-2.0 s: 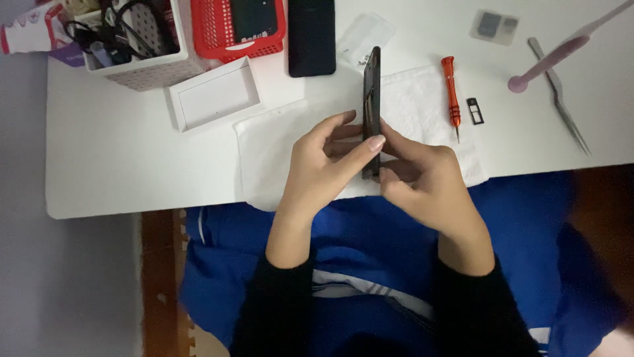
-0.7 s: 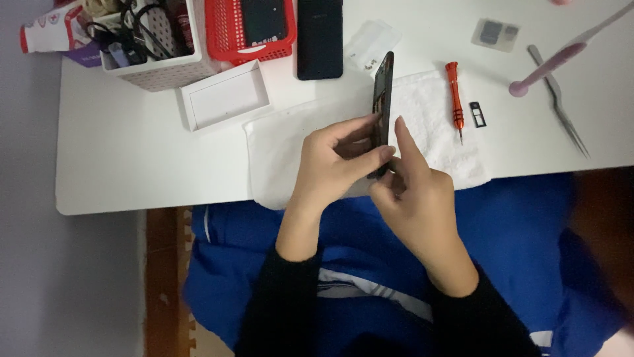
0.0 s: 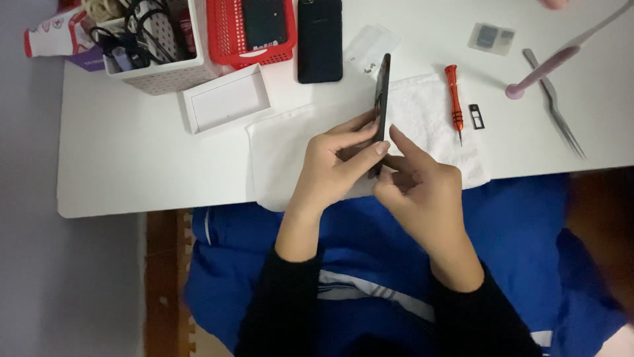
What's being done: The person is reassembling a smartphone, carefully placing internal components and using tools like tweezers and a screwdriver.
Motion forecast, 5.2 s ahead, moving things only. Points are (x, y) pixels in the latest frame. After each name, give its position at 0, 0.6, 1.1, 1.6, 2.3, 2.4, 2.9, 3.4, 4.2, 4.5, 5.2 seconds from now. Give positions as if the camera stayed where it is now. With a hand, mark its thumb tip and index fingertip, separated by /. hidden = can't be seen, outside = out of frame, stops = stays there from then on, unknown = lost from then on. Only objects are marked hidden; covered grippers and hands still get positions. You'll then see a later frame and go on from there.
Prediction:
black smartphone body with exposed orange flex cables: (381, 116) (388, 109) (390, 111) (388, 109) (382, 106) (382, 107) (384, 108) (383, 112) (389, 136) (390, 141) (404, 159)
left hand: (384, 145)/(384, 118) (370, 167)/(385, 133) (375, 176)/(382, 137) (381, 170)/(377, 136) (372, 167)/(372, 137) (373, 168)/(371, 138) (375, 168)/(374, 138) (375, 172)/(376, 144) (381, 205)/(374, 177) (381, 213)/(375, 185) (388, 226)/(385, 195)
right hand: (387, 175)/(392, 128) (388, 170)/(393, 131) (391, 164)/(395, 123) (389, 167)/(396, 132) (392, 156)/(395, 123) (384, 160)/(395, 118) (371, 161)/(384, 122) (379, 159)/(390, 116) (384, 167)/(448, 79) (390, 168)/(444, 81) (400, 165)/(424, 92)

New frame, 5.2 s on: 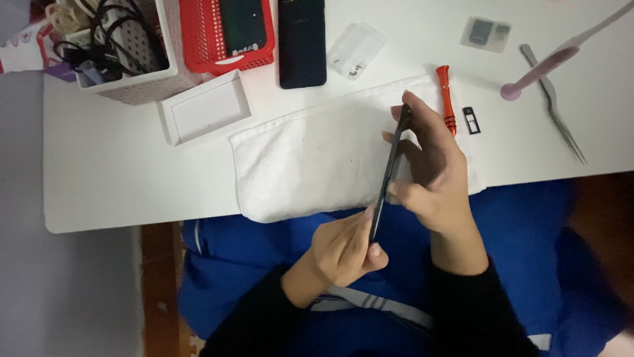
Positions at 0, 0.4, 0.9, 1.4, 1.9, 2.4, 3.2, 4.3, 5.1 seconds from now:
black smartphone body with exposed orange flex cables: (389, 174) (391, 176) (396, 181) (404, 187) (415, 191) (422, 193) (391, 221) (386, 229) (390, 234)
left hand: (375, 244)/(371, 212) (375, 246)/(372, 215) (375, 249)/(374, 217) (383, 253)/(381, 221) (387, 259)/(390, 225) (404, 277)/(399, 206) (406, 271)/(379, 189) (406, 282)/(381, 200) (403, 279)/(388, 216)
right hand: (385, 182)/(410, 100) (392, 169)/(410, 109) (402, 164)/(415, 117) (419, 155)/(425, 120) (438, 147)/(441, 127) (452, 144)/(449, 138) (409, 214)/(400, 203) (399, 226)/(393, 224) (406, 226)/(397, 211)

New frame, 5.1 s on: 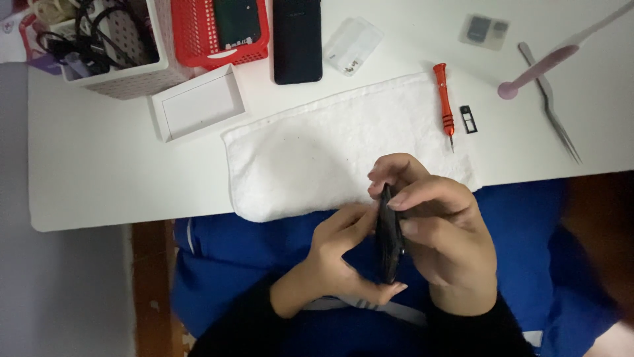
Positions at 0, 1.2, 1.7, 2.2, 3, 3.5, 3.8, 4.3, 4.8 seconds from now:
black smartphone body with exposed orange flex cables: (389, 234) (391, 243) (402, 254) (408, 259) (348, 234) (340, 227) (339, 228) (340, 223) (345, 223)
left hand: (402, 279)/(387, 215) (401, 278)/(382, 208) (396, 270)/(386, 215) (397, 268)/(387, 219) (352, 225)/(354, 224) (348, 231)/(343, 228) (349, 235)/(328, 206) (339, 214)/(344, 227) (344, 213)/(347, 230)
right hand: (406, 226)/(399, 212) (401, 230)/(412, 204) (406, 216)/(408, 193) (413, 227)/(415, 210) (380, 268)/(333, 188) (371, 259)/(326, 200) (360, 250)/(325, 203) (352, 232)/(326, 188) (349, 219)/(325, 186)

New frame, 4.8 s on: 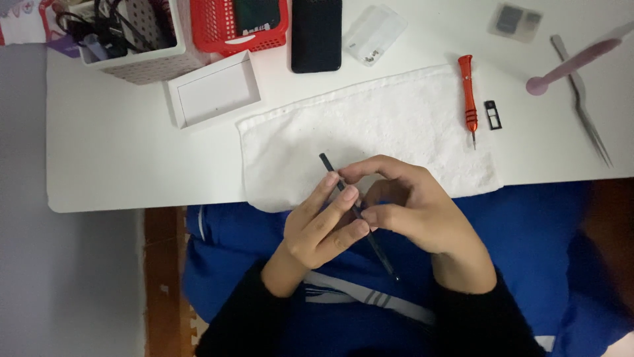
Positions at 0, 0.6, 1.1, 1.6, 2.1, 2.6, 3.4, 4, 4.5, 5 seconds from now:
black smartphone body with exposed orange flex cables: (360, 216) (362, 217) (365, 216) (378, 195) (395, 207) (370, 191) (350, 162) (352, 163) (357, 169) (356, 168)
left hand: (358, 206)/(363, 224) (362, 203)/(383, 223) (365, 208)/(383, 220) (332, 198)/(301, 164) (330, 206)/(310, 171) (319, 234)/(324, 160) (366, 230)/(334, 159) (369, 238)/(335, 161) (365, 241)/(337, 176) (368, 246)/(340, 187)
right hand: (364, 212)/(340, 178) (360, 208)/(342, 174) (360, 206)/(342, 175) (390, 193)/(362, 142) (434, 172)/(369, 186) (400, 186)/(367, 142) (382, 178)/(362, 144) (373, 189)/(363, 151) (367, 203)/(375, 138) (367, 210)/(375, 142)

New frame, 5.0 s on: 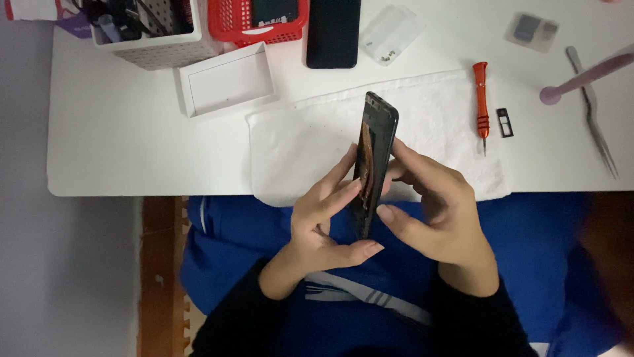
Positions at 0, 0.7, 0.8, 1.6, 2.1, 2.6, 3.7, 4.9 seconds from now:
black smartphone body with exposed orange flex cables: (373, 166) (370, 160) (369, 159) (366, 163) (365, 160) (364, 161) (364, 160) (388, 170)
left hand: (380, 244)/(358, 184) (384, 241)/(350, 178) (383, 238)/(350, 177) (379, 260)/(345, 166) (375, 256)/(342, 161) (374, 255)/(341, 165) (376, 252)/(359, 187) (383, 260)/(364, 180)
right hand: (381, 209)/(395, 141) (380, 201)/(396, 141) (381, 201)/(394, 142) (381, 198)/(382, 141) (374, 207)/(379, 137) (371, 209)/(376, 136) (369, 212)/(372, 136) (392, 181)/(427, 109)

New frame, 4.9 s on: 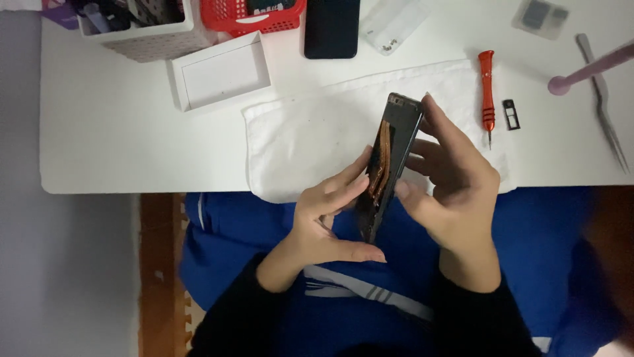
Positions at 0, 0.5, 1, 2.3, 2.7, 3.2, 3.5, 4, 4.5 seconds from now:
black smartphone body with exposed orange flex cables: (388, 167) (405, 183) (409, 193) (416, 200) (419, 203) (414, 205) (413, 208) (415, 213) (409, 223)
left hand: (383, 259)/(364, 177) (385, 274)/(385, 196) (387, 281)/(397, 211) (392, 276)/(402, 228) (390, 277)/(401, 236) (392, 267)/(400, 241) (389, 269)/(394, 244) (393, 272)/(397, 247) (395, 257)/(398, 197)
right hand: (393, 178)/(430, 102) (428, 166)/(446, 92) (437, 155)/(433, 125) (466, 176)/(454, 164) (475, 182)/(464, 181) (465, 185)/(415, 142) (455, 181)/(422, 141) (451, 180)/(431, 159) (462, 190)/(454, 179)

